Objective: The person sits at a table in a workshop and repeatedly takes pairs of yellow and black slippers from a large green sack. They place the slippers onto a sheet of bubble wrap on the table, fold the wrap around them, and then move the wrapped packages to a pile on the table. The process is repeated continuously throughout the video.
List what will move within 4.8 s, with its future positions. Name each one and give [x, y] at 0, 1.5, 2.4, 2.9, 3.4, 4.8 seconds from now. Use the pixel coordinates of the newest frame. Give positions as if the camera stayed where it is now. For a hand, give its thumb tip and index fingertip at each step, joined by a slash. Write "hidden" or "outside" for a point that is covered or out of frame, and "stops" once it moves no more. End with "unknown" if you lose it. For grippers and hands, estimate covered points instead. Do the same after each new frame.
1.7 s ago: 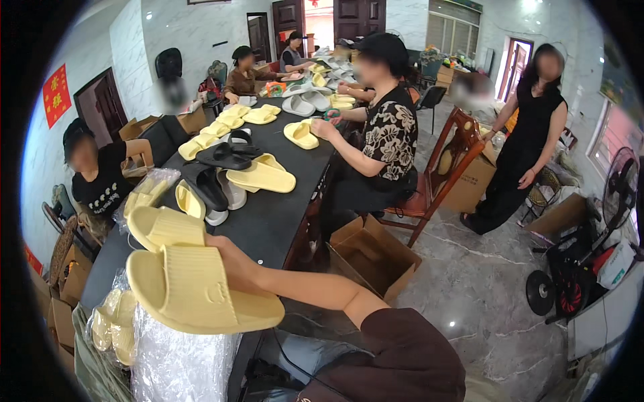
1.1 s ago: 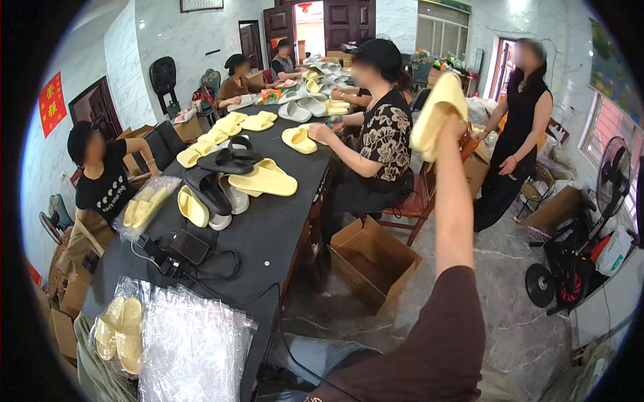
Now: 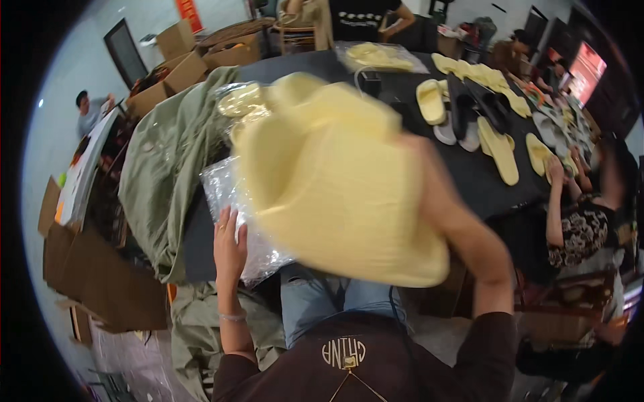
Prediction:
pair of yellow slippers: [337, 181] [316, 187] [328, 169] [318, 183] [299, 206] [472, 157]
clear plastic bag: [247, 221] [291, 201] [292, 206] [300, 202] [290, 198] [290, 198]
left hand: [245, 232]/[240, 218] [225, 176]/[216, 176] [257, 210]/[238, 195] [213, 170]/[213, 181] [262, 238]/[246, 221] [259, 242]/[244, 224]
right hand: [393, 180]/[384, 163] [314, 172]/[322, 167] [324, 155]/[330, 149] [315, 173]/[318, 165] [288, 203]/[291, 193] [472, 144]/[477, 145]

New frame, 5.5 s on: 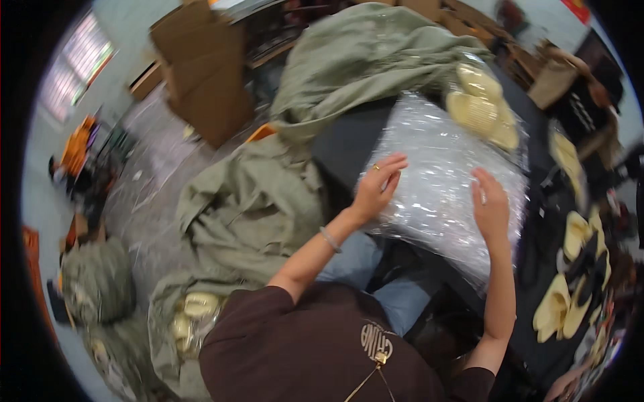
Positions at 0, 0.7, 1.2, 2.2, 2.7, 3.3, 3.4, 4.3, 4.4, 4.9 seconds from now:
pair of light grey slippers: hidden hidden hidden hidden hidden hidden hidden [379, 90] [442, 130] [449, 176]
clear plastic bag: hidden hidden hidden hidden hidden hidden hidden [391, 94] [425, 134] [444, 190]
limp green woven sack: [252, 211] [245, 212] [241, 193] [255, 208] [253, 209] [250, 201] [247, 196] [260, 204] stops
left hand: [399, 178]/[405, 166] [282, 174]/[295, 169] [301, 135]/[311, 128] [296, 191]/[303, 189] [312, 195]/[317, 193] [275, 213]/[274, 210] [252, 203]/[248, 200] [252, 44]/[275, 16] [330, 63]/[360, 50] [398, 119]/[396, 99]
right hand: [476, 186]/[477, 173] [440, 187]/[440, 173] [443, 189]/[443, 175] [444, 189]/[443, 175] [442, 188]/[442, 174] [437, 190]/[439, 175] [437, 190]/[440, 176] [506, 180]/[494, 161] [533, 193]/[517, 169] [517, 230]/[520, 221]

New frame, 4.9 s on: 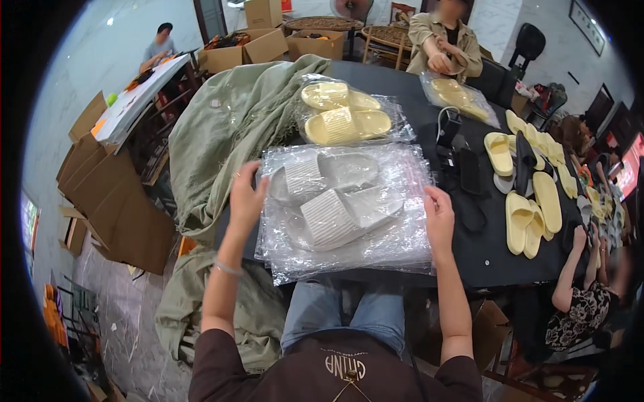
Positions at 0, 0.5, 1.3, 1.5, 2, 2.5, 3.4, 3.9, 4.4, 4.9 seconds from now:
pair of light grey slippers: [335, 199] [332, 199] [332, 199] [332, 199] [330, 199] [468, 169] [358, 198] stops
left hand: [267, 180]/[256, 164] [289, 232]/[280, 213] [287, 230]/[279, 213] [289, 231]/[280, 213] [295, 229]/[286, 212] [296, 231]/[281, 213] [292, 234]/[274, 218] [274, 136]/[272, 146] [298, 186]/[285, 167] [296, 192]/[285, 172]
right hand: [428, 199]/[427, 189] [398, 189]/[408, 196] [418, 192]/[411, 173] [405, 199]/[398, 192] [340, 192]/[332, 177] [474, 163]/[477, 155] [360, 182]/[370, 175] [367, 179]/[374, 170] [359, 183]/[370, 175] [354, 186]/[356, 184]

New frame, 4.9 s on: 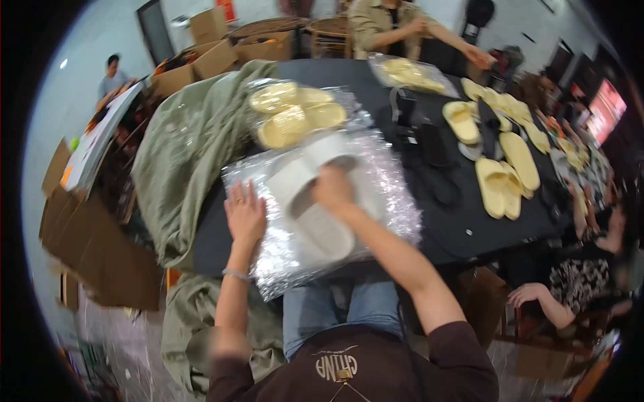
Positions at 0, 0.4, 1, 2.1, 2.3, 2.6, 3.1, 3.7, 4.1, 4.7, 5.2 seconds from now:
pair of light grey slippers: [324, 193] [355, 197] [498, 159] stops
limp green woven sack: [206, 327] [206, 327] [206, 327] [216, 338] [181, 346] [188, 305] [215, 311] [199, 296] [198, 288] stops
large green sack of slippers: [191, 146] [191, 146] [191, 146] [191, 146] [191, 146] [191, 146] [191, 146] [191, 146] [191, 146] [202, 147] [205, 155]
left hand: [263, 201]/[249, 183] [260, 200]/[252, 184] [262, 201]/[253, 185] [215, 369]/[217, 371] [172, 355]/[162, 351] [206, 287]/[207, 275] [263, 308]/[260, 330] [222, 284]/[220, 280] [203, 277]/[205, 281] [159, 190]/[154, 175] [155, 168]/[145, 165]
right hand: [318, 183]/[320, 181] [334, 189]/[336, 182] [471, 99]/[477, 86] [286, 197]/[280, 189] unknown

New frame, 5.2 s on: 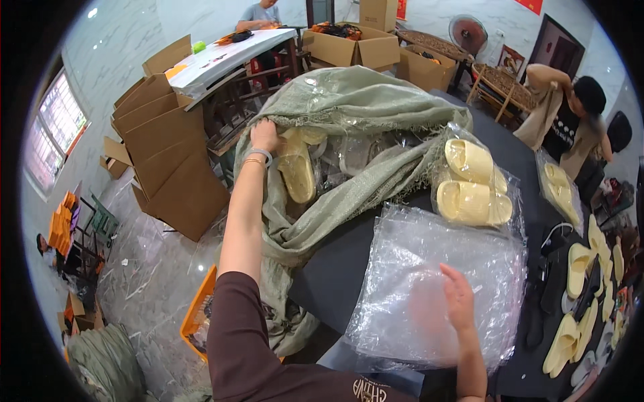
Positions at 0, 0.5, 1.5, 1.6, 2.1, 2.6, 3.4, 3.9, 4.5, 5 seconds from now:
pair of black slippers: hidden hidden hidden hidden [381, 116] [381, 116] [381, 116] [381, 123] [386, 48] [507, 278]
clear plastic bag: hidden hidden hidden hidden [381, 117] [381, 117] [381, 117] [381, 123] [393, 46] [517, 307]
large green sack of slippers: [342, 151] [337, 154] [345, 158] [347, 160] [332, 153] [339, 168] [336, 161] [329, 153] [326, 160] [326, 160]
left hand: [284, 136]/[272, 124] [266, 127]/[267, 119] [259, 109]/[263, 111] [260, 108]/[265, 111] [300, 90]/[302, 78] [293, 95]/[300, 99] [385, 213]/[394, 203] [403, 217]/[412, 187] [404, 245]/[411, 215] [406, 232]/[411, 202]
right hand: [442, 284]/[444, 268] [426, 254]/[426, 241] [376, 103]/[381, 83] [365, 100]/[370, 83] [345, 80]/[352, 80] [384, 102]/[385, 86] [443, 99]/[448, 98] [381, 121]/[391, 105] [409, 41]/[392, 44] [553, 231]/[538, 237]

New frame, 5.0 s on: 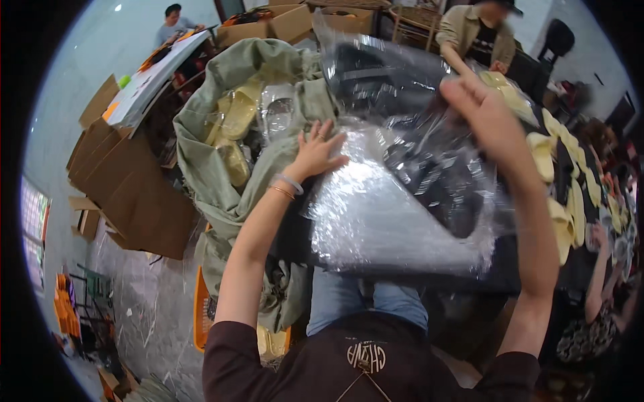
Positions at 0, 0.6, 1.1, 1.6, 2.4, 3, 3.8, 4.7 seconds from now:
pair of black slippers: [418, 141] [405, 195] [415, 198] [415, 198] [413, 189] [480, 210] [557, 171] [491, 183]
clear plastic bag: [413, 141] [416, 199] [418, 197] [414, 198] [405, 196] [413, 199] [401, 189] [397, 202]
left hand: [345, 163]/[341, 136] [358, 198]/[350, 183] [365, 204]/[357, 189] [355, 205]/[352, 198] [337, 229]/[328, 212] [372, 201]/[358, 176] [338, 148]/[325, 149] [337, 198]/[321, 175]
right hand: [443, 84]/[442, 103] [456, 187]/[459, 188] [497, 205]/[493, 206] [452, 208]/[440, 185] [421, 195]/[419, 181] [483, 205]/[479, 199] [576, 179]/[583, 155] [509, 191]/[525, 164]

